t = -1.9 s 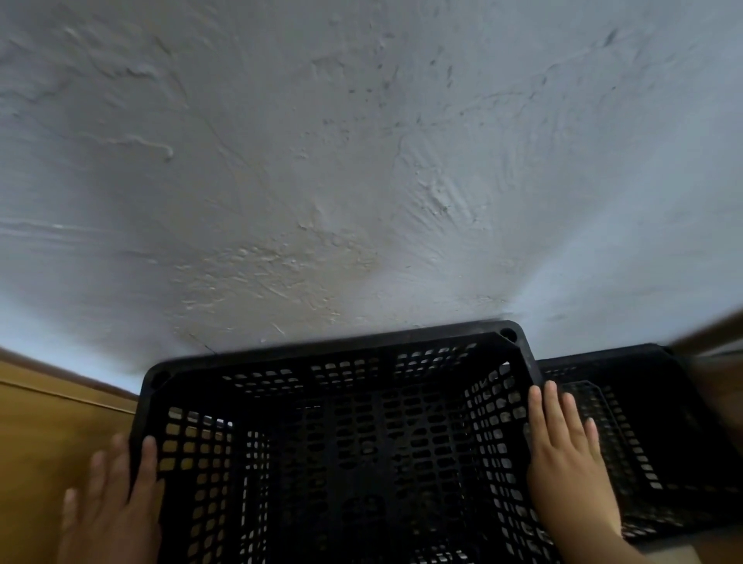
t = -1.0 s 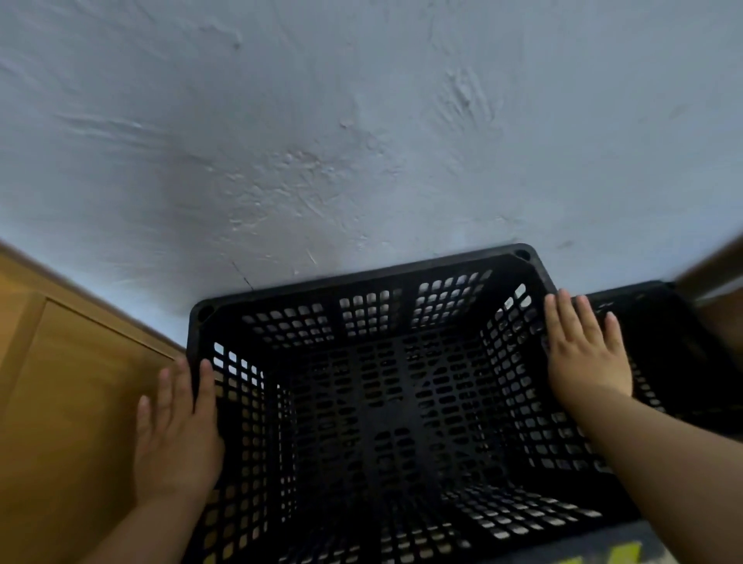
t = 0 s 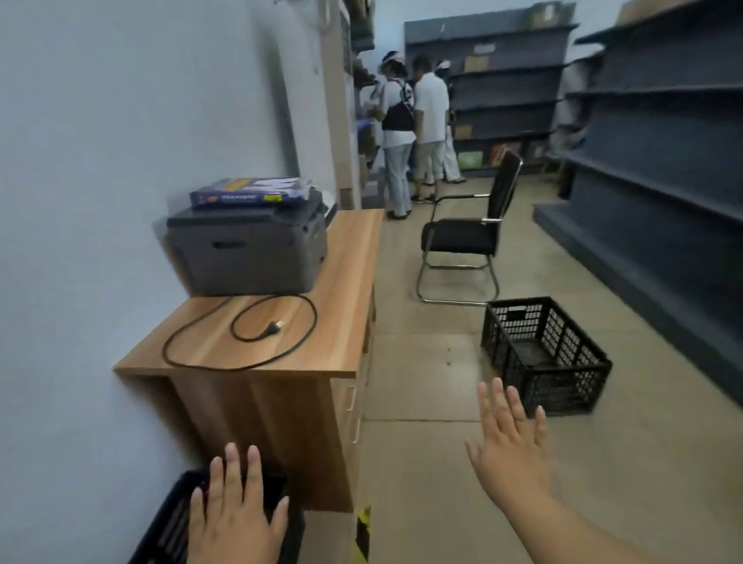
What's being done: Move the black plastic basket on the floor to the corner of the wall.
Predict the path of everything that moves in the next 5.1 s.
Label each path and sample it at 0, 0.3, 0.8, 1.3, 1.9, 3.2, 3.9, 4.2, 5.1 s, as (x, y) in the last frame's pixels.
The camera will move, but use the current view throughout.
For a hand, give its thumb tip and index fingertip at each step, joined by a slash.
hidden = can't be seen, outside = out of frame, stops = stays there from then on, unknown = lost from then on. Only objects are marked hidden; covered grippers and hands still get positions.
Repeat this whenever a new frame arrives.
black plastic basket with ring-marked base: (543, 355) (543, 355) (543, 355) (543, 355) (543, 355) (543, 355) (502, 405) (502, 404) (490, 343)
left hand: (290, 486)/(255, 460) (488, 380)/(457, 350) (539, 313)/(512, 307) (547, 295)/(530, 295) (559, 344)/(546, 332) (485, 384)/(472, 374) (465, 396)/(459, 370) (464, 397)/(456, 370) (452, 361)/(435, 330)
right hand: (466, 455)/(482, 381) (628, 373)/(647, 341) (650, 328)/(680, 299) (609, 294)/(623, 281) (589, 344)/(593, 331) (536, 351)/(530, 339) (546, 344)/(533, 331) (547, 342)/(534, 332) (535, 263)/(513, 253)

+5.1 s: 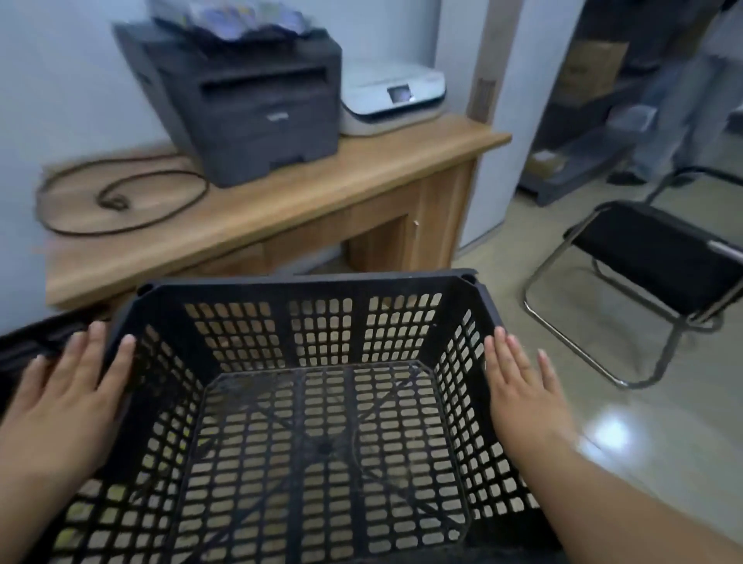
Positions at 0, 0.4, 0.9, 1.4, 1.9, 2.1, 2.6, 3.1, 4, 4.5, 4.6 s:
black plastic basket with ring-marked base: (319, 430) outside hidden outside outside outside outside outside outside outside outside
left hand: (122, 397)/(123, 335) outside unknown
right hand: (514, 389)/(488, 328) (189, 398)/(160, 331) outside outside outside outside (0, 160)/outside outside (43, 230)/(39, 217) (69, 246)/(62, 228) (71, 247)/(65, 229)

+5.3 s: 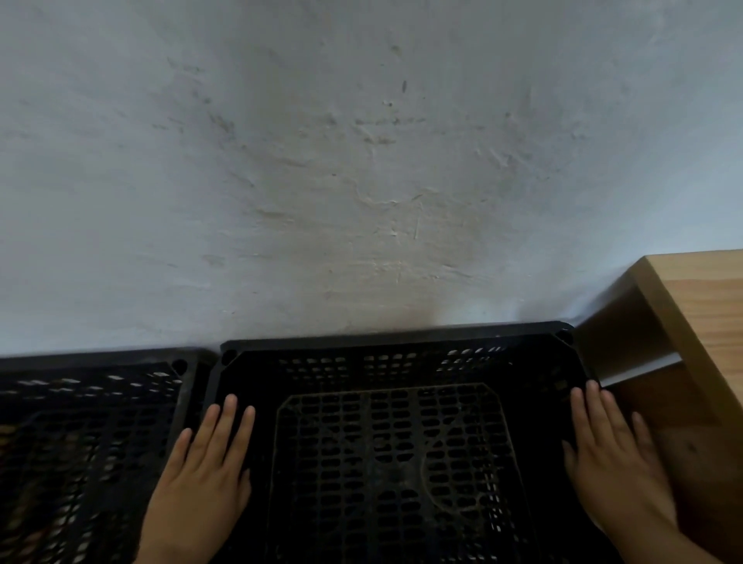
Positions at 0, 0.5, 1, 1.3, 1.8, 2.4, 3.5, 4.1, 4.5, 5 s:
black plastic basket: (75, 454) (75, 454) (75, 454) (75, 454) (75, 454) (75, 454) (75, 454) (79, 471) (98, 455) (91, 464)
black plastic basket with ring-marked base: (392, 454) (402, 471) stops
left hand: (244, 471)/(249, 401) (248, 469)/(250, 400) (244, 460)/(233, 402) (30, 494)/(35, 425) outside outside outside outside outside outside
right hand: (565, 428)/(580, 386) (571, 437)/(584, 395) (501, 406)/(516, 355) (260, 468)/(275, 405) outside/(83, 511) outside outside outside outside outside

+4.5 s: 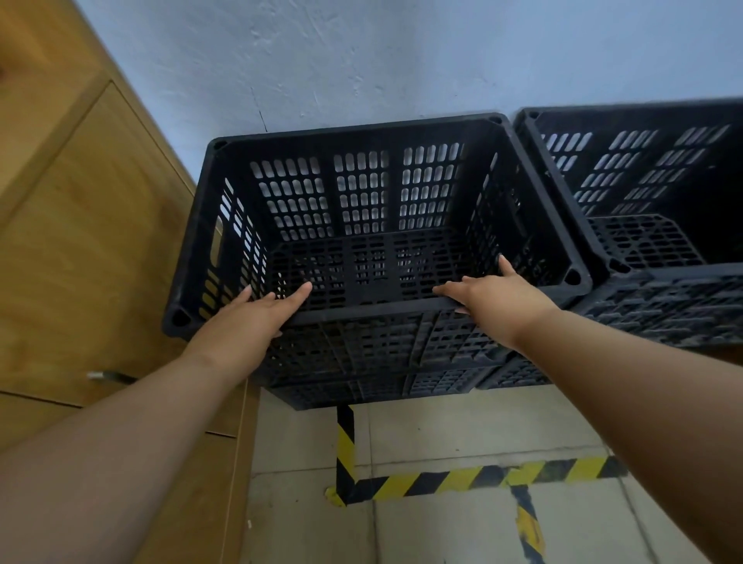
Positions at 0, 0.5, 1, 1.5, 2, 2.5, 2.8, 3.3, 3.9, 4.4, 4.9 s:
left hand: (251, 329)/(301, 267) (244, 326)/(299, 262) (241, 311)/(292, 255) (281, 315)/(300, 259) (310, 337)/(289, 253) (296, 309)/(283, 257) (287, 275)/(277, 232) (297, 277)/(286, 233) (302, 276)/(293, 231) (299, 266)/(292, 230) (302, 257)/(287, 219)
right hand: (478, 298)/(432, 276) (501, 300)/(440, 272) (484, 301)/(430, 270) (494, 298)/(431, 262) (518, 319)/(512, 235) (483, 299)/(505, 236) (519, 263)/(558, 217) (558, 256)/(564, 207) (510, 231)/(545, 198) (503, 234)/(537, 202) (503, 222)/(535, 189)

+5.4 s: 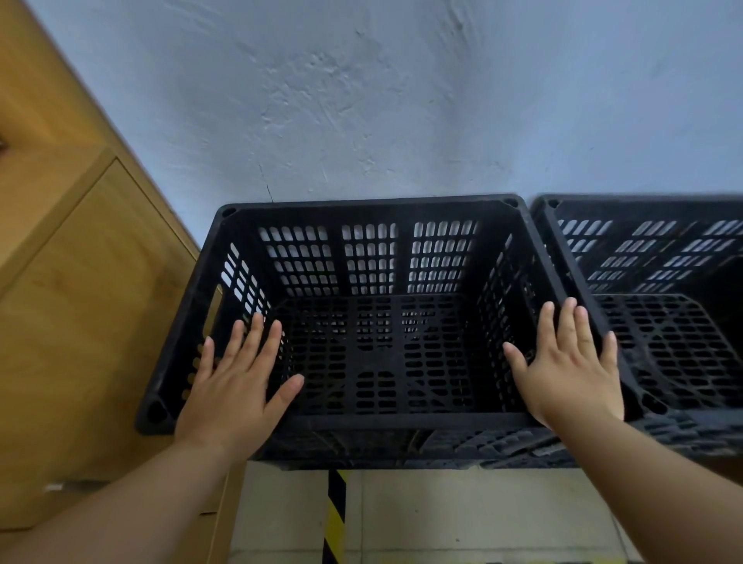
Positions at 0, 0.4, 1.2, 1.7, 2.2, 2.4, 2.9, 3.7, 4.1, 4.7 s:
left hand: (294, 374)/(273, 314) (296, 373)/(273, 313) (299, 372)/(279, 318) (297, 373)/(275, 316) (289, 374)/(275, 318) (288, 377)/(274, 321) (294, 383)/(284, 327) (289, 370)/(265, 313) stops
right hand: (511, 337)/(554, 299) (509, 337)/(550, 298) (498, 338)/(543, 297) (500, 338)/(544, 298) (499, 336)/(542, 296) (499, 337)/(541, 295) (501, 345)/(526, 298) (491, 354)/(523, 302) (495, 354)/(526, 302) (492, 350)/(529, 300)

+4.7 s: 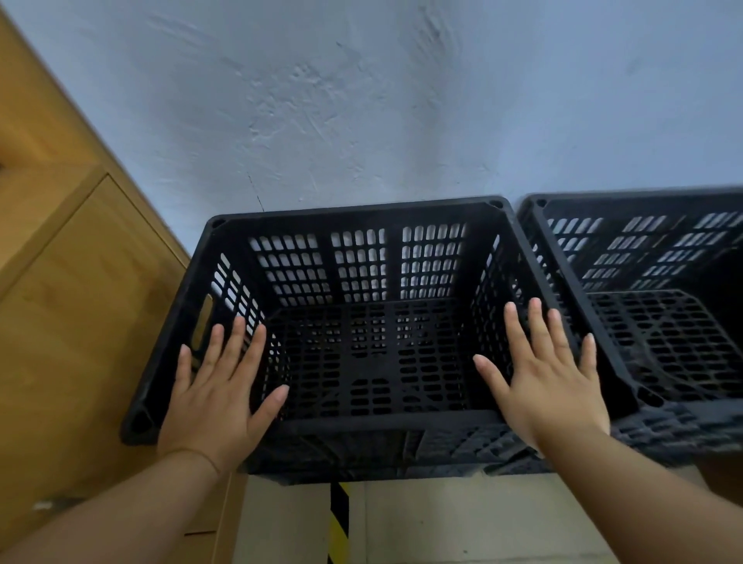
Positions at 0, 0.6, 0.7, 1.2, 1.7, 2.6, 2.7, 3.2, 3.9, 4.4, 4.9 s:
black plastic basket with ring-marked base: (656, 320) (656, 320) (656, 320) (656, 320) (660, 319) (711, 349) (726, 358) outside outside hidden outside
left hand: (283, 376)/(256, 325) (497, 324)/(442, 264) (587, 302)/(531, 239) (609, 270)/(584, 218) (566, 305)/(551, 243) (581, 329)/(604, 245) (590, 335)/(619, 246) (685, 281)/outside unknown
right hand: (482, 347)/(518, 296) outside outside outside outside outside outside outside unknown

